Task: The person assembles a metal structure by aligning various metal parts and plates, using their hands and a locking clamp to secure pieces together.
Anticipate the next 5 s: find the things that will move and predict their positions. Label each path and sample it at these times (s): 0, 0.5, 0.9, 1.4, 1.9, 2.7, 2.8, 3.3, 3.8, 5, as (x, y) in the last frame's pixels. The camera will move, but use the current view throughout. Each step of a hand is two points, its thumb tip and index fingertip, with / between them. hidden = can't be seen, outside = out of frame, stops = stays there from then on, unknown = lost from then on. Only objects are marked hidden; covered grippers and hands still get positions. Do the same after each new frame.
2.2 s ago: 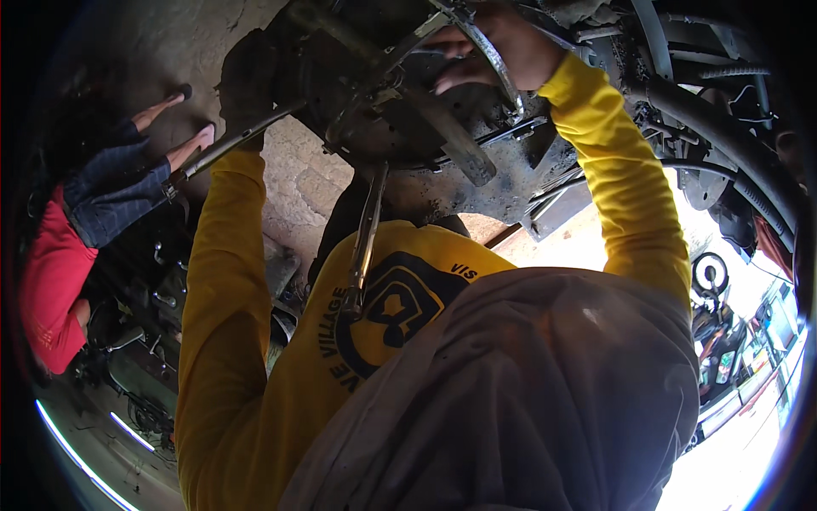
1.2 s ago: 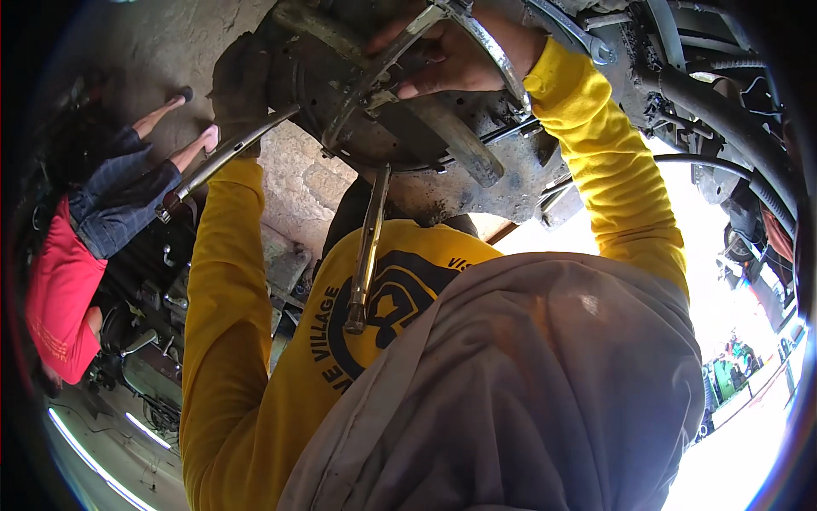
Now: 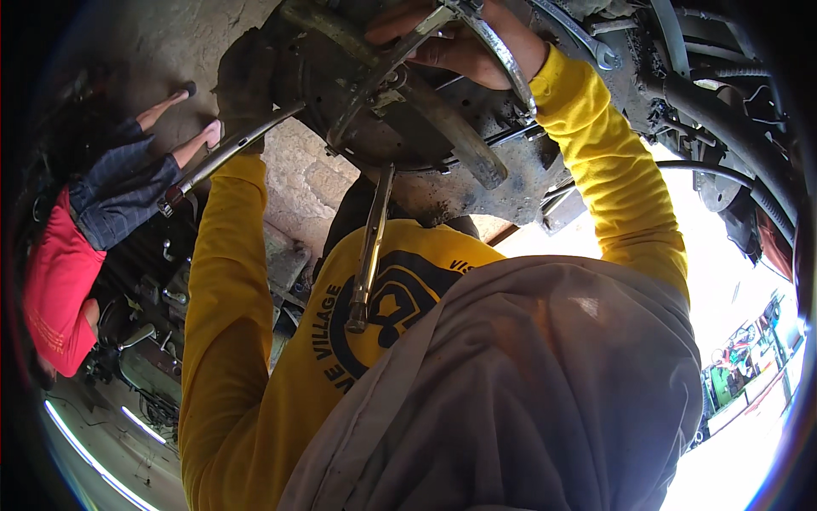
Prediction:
silver open-end wrench: (564, 22) (564, 22) (564, 22) (564, 22) (564, 22) (564, 22) (555, 22) (507, 25) (456, 34) (461, 46)
right hand: (442, 35)/(389, 18) (425, 70)/(383, 41) (415, 87)/(383, 49) (414, 91)/(385, 51) (413, 89)/(386, 52) (427, 68)/(403, 31) (471, 16)/outside outside (482, 23)/(484, 29) (494, 34)/(494, 36)

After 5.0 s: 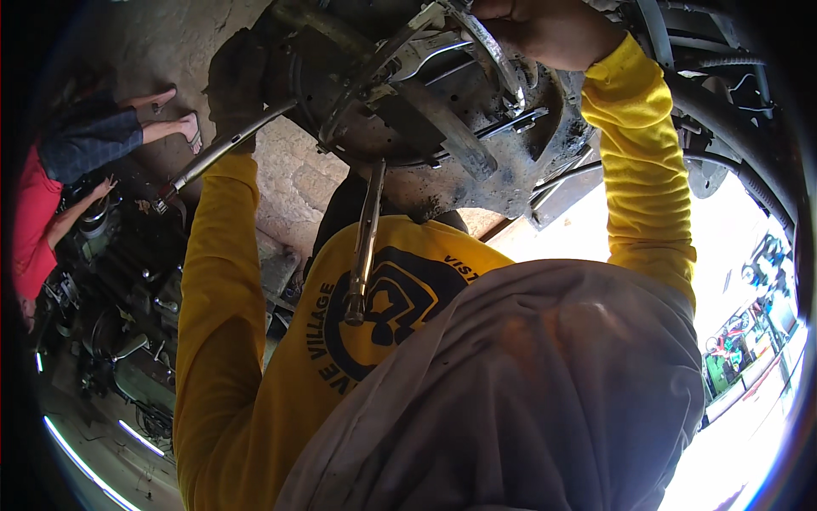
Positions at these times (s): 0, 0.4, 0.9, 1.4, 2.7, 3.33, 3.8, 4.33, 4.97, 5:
silver open-end wrench: (449, 41) (456, 65) (508, 30) (429, 21) (489, 26) (412, 24) (394, 37) (449, 23) (521, 15) (521, 15)
right hand: (480, 29)/(481, 31) (503, 71)/(472, 58) (525, 28)/(513, 15) outside (512, 23)/(508, 23) outside outside (519, 30)/(519, 23) (390, 83)/(368, 69) (391, 79)/(368, 64)

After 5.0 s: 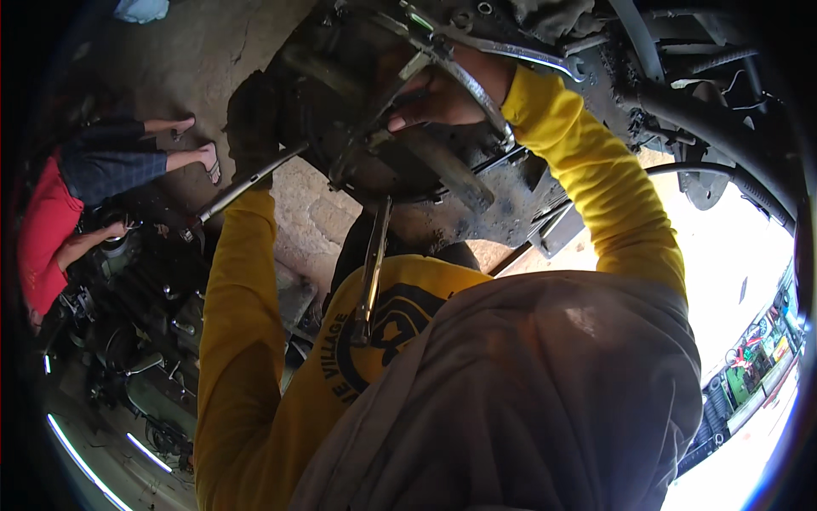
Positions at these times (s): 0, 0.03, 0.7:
silver open-end wrench: (508, 50) (508, 50) (533, 49)
right hand: (393, 122)/(373, 110) (394, 119)/(373, 105) (604, 68)/(614, 23)

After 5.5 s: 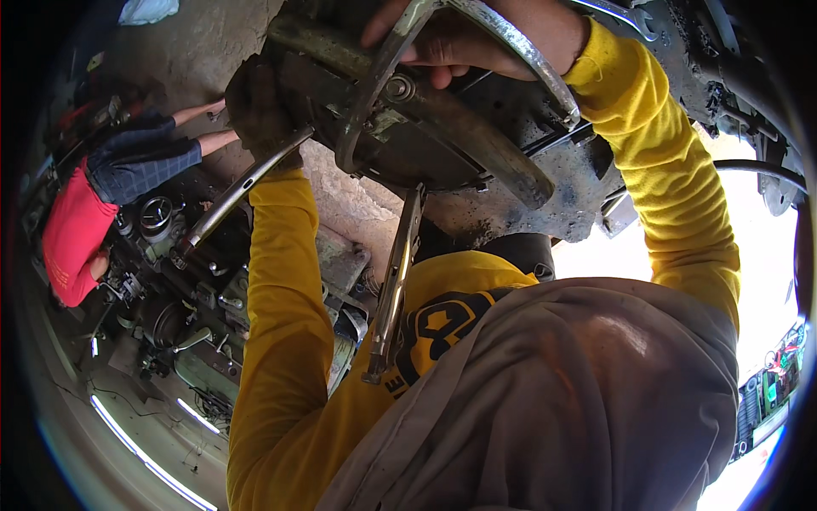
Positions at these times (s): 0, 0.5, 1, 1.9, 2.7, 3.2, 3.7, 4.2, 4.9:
right hand: (446, 65)/(393, 47) (420, 28)/outside outside (426, 97)/(367, 62) (381, 38)/(345, 20) unknown

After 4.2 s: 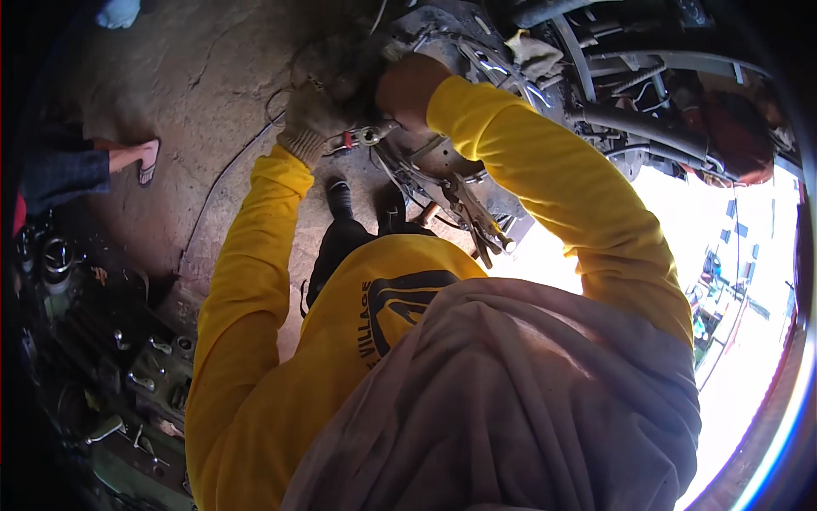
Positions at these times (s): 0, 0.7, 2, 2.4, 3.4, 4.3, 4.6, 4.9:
right hand: (409, 106)/(407, 107) (507, 165)/(511, 154) (526, 164)/(527, 145) (567, 166)/(568, 152) (524, 203)/(524, 190) (531, 219)/(523, 211) (523, 217)/(518, 205) (510, 208)/(508, 197)

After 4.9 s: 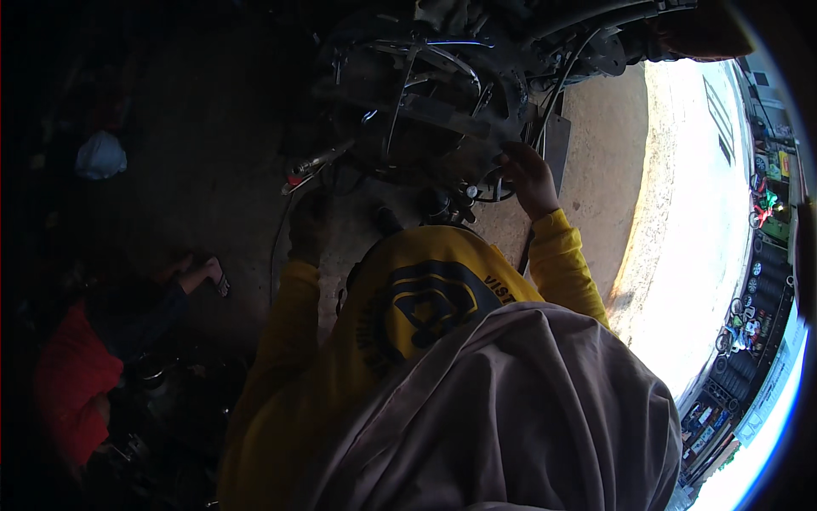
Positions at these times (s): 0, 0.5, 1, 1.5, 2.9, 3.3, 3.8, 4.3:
left hand: (325, 200)/(322, 193) (308, 186)/(313, 184) (367, 223)/(367, 213) (372, 230)/(372, 217) (287, 133)/(271, 134) stops
right hand: (503, 157)/(501, 148) (506, 173)/(506, 164) (521, 183)/(511, 180) (537, 160)/(518, 153) (421, 76)/(405, 68) (399, 112)/(379, 104) (396, 112)/(381, 106) (399, 112)/(386, 113)

